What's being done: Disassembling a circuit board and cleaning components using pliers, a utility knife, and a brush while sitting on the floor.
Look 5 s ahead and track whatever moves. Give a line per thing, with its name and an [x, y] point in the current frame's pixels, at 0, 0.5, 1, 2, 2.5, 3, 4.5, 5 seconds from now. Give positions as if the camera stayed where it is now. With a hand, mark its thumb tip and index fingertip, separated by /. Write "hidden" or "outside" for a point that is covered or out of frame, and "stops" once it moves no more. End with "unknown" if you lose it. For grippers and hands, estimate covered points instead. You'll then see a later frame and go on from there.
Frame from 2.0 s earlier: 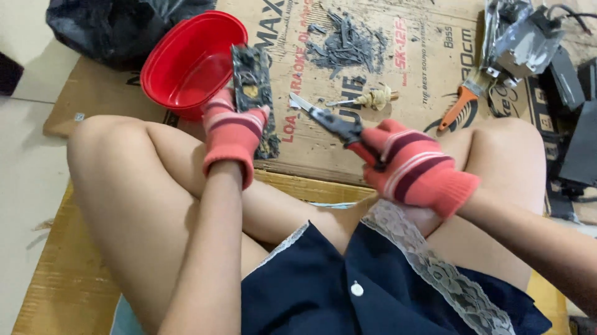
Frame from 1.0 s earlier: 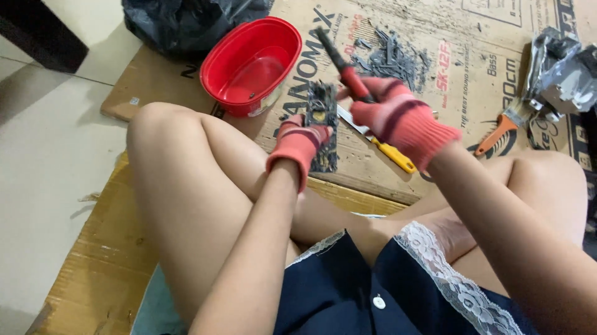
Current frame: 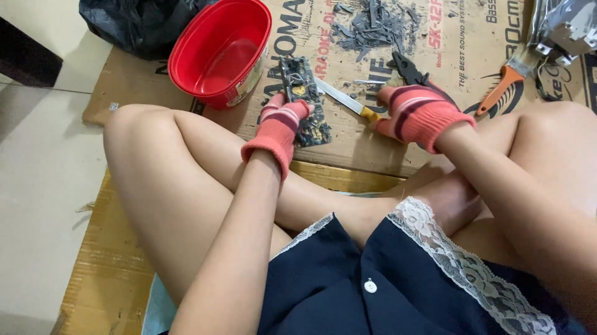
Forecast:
circuit board: [304, 100] [299, 91] [292, 85] [297, 82] [302, 83] [308, 90] [325, 97] [346, 107]
yellow-handled knife: [362, 110] [378, 95] [381, 114] [385, 127] [386, 128] [385, 126] [391, 134] [387, 143]
left hand: [314, 103]/[292, 90] [300, 91]/[293, 82] [271, 74]/[290, 77] [269, 68]/[304, 79] [287, 68]/[286, 75] [291, 71]/[291, 77] [316, 80]/[311, 83] [335, 101]/[342, 103]
right hand: [377, 123]/[379, 103] [381, 115]/[375, 97] [382, 123]/[377, 132] [381, 136]/[396, 129] [386, 141]/[386, 134] [388, 141]/[388, 136] [394, 148]/[398, 145] [391, 155]/[393, 148]

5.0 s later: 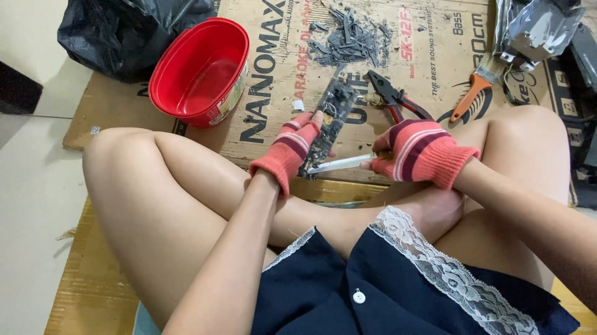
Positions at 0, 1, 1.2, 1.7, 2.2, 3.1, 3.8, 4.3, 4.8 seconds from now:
circuit board: [330, 121] [294, 107] [285, 103] [264, 87] [263, 84] [257, 84] [254, 90] [251, 92] [253, 85]
yellow-handled knife: [368, 159] [369, 137] [372, 122] [301, 151] [305, 143] [300, 141] [304, 137] [314, 145] [320, 149]
left hand: [319, 116]/[327, 117] [274, 99]/[284, 97] [264, 92]/[286, 98] [232, 86]/[273, 79] [260, 88]/[262, 76] [281, 81]/[251, 80] [266, 81]/[238, 89] [229, 80]/[248, 82] [278, 90]/[248, 72]
right hand: [376, 166]/[379, 159] [368, 148]/[374, 138] [378, 132]/[374, 128] [306, 150]/[313, 180] [309, 147]/[318, 171] [304, 143]/[319, 163] [312, 148]/[325, 157] [322, 150]/[338, 173] [325, 151]/[349, 179]

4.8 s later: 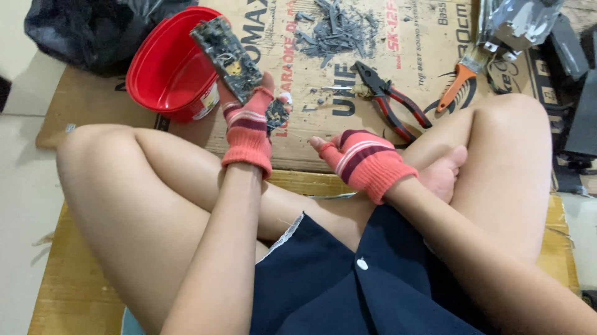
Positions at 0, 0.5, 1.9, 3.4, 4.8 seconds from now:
circuit board: [240, 74] [212, 79] [207, 94] [235, 86] [238, 83]
yellow-handled knife: [311, 141] [303, 140] [315, 122] [321, 134] [343, 107]
left hand: [267, 80]/[234, 61] [220, 77]/[202, 78] [218, 94]/[189, 105] [232, 74]/[222, 84] [240, 77]/[235, 82]
right hand: [316, 143]/[340, 172] [313, 146]/[321, 164] [323, 128]/[346, 139] [333, 136]/[355, 152] [351, 111]/[356, 124]

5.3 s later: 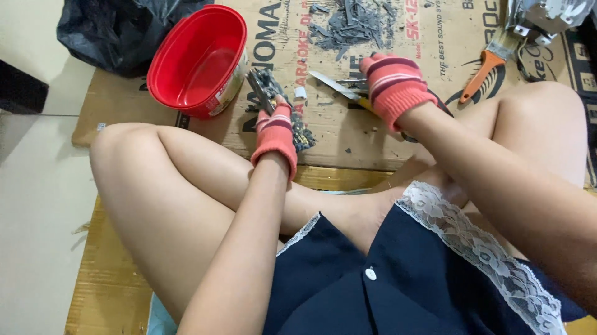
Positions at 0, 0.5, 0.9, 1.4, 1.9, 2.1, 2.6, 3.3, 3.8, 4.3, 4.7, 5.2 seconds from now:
circuit board: [280, 108] [299, 108] [303, 101] [311, 101] [322, 98] [311, 127] [304, 134] [306, 137] stops
screwdriver with cream handle: [354, 81] [377, 58] [410, 20] [400, 77] [391, 95] [384, 97] [354, 105] [344, 102] [350, 103] [342, 90] [341, 88] [344, 91]
left hand: [277, 98]/[281, 109] [292, 107]/[288, 108] [323, 127]/[302, 117] [320, 118]/[326, 88] [328, 120]/[329, 84] [330, 138]/[319, 110] [335, 137]/[322, 119] [335, 137]/[324, 121] [335, 138]/[324, 122] [337, 141]/[320, 125] stops
right hand: [396, 115]/[374, 74] [388, 71]/[382, 64] [408, 22]/[405, 17] [397, 95]/[399, 80] [390, 105]/[379, 95] [385, 110]/[375, 99] [381, 123]/[374, 122] [387, 117]/[378, 123] [387, 114]/[382, 117] [384, 116]/[377, 122] [386, 110]/[374, 122] [395, 120]/[377, 131]

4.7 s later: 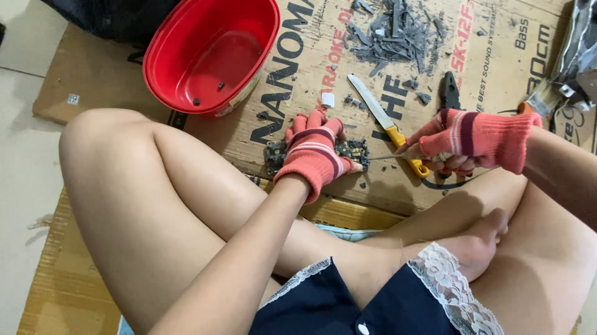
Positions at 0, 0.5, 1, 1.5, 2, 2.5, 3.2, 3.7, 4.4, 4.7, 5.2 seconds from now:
screwdriver with cream handle: [410, 155] [409, 161] [409, 165] [412, 162] [411, 161] [409, 157] [408, 165] [405, 161] [405, 162] [402, 161] [401, 170]
right hand: [421, 152]/[401, 158] [427, 165]/[401, 167] [412, 169]/[399, 172] [411, 163]/[403, 169] [413, 162]/[404, 168] [421, 156]/[404, 164] [408, 168]/[405, 160] [419, 160]/[400, 166] [408, 162]/[392, 169] [407, 162]/[395, 173] [402, 173]/[393, 177]

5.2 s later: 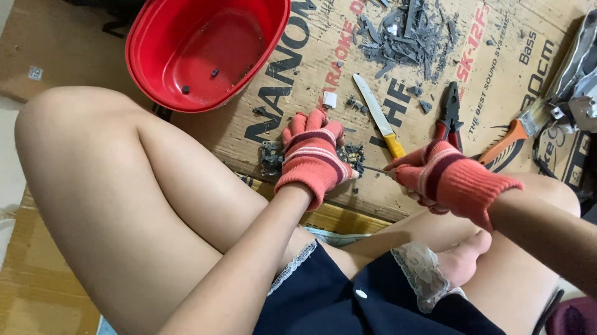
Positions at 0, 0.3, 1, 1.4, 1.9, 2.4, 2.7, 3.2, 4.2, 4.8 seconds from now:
circuit board: [312, 159] [312, 158] [309, 156] [312, 161] [313, 170] [312, 166] [313, 167] [310, 163] [314, 161] [315, 172]
screwdriver with cream handle: [395, 174] [388, 179] [378, 183] [370, 162] [420, 197] [407, 198] [409, 189] [406, 170] [380, 190] [365, 207]
left hand: [351, 175]/[336, 150] [348, 166]/[337, 146] [344, 169]/[333, 143] [350, 170]/[339, 145] [350, 189]/[341, 160] [355, 190]/[340, 157] [356, 189]/[341, 158] [352, 184]/[337, 155] [354, 180]/[342, 150] [358, 191]/[345, 159]
right hand: [395, 177]/[385, 180] [386, 190]/[381, 180] [379, 199]/[371, 178] [370, 171]/[368, 155] [424, 218]/[414, 182] [410, 208]/[414, 196] [412, 199]/[415, 186] [413, 174]/[408, 169] [382, 198]/[384, 196] [405, 180]/[409, 173]

